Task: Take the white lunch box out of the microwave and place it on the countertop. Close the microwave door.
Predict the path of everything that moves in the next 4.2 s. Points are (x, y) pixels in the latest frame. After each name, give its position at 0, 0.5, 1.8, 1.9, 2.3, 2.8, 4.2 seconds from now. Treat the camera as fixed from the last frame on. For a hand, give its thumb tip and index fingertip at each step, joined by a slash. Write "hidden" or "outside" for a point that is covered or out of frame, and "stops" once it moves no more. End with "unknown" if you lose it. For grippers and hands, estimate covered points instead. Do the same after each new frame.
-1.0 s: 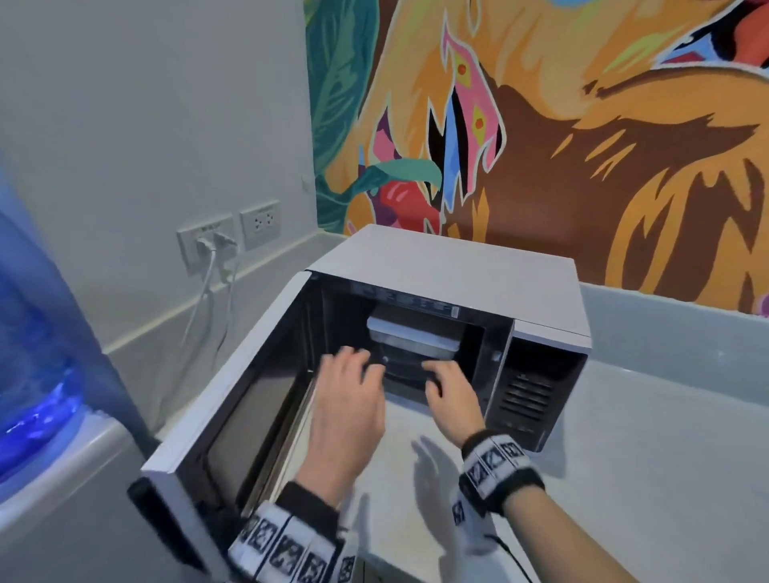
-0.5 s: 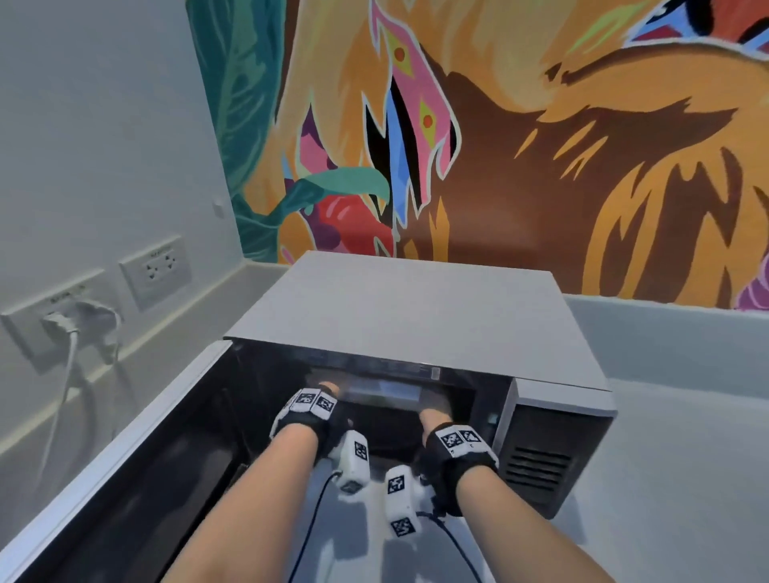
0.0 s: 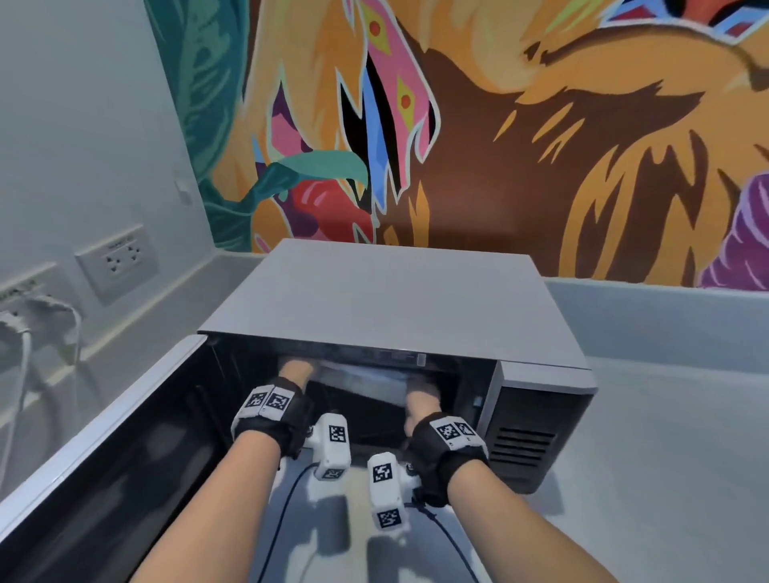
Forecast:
white lunch box: (361, 383) (354, 506) (672, 534) (689, 547) (700, 542) stops
microwave door: (111, 481) (111, 481) (111, 481) (111, 481) (110, 511) (233, 517) (337, 395)
left hand: (311, 368)/(305, 367) (270, 516)/(265, 468) (617, 553)/(603, 506) (618, 542)/(614, 504) outside outside (481, 439)/(477, 414)
right hand: (417, 398)/(415, 399) (432, 570)/(409, 531) (753, 573)/(744, 537) (752, 556)/(761, 528) (634, 472)/(614, 423) (556, 439)/(537, 394) (504, 384)/(521, 380)

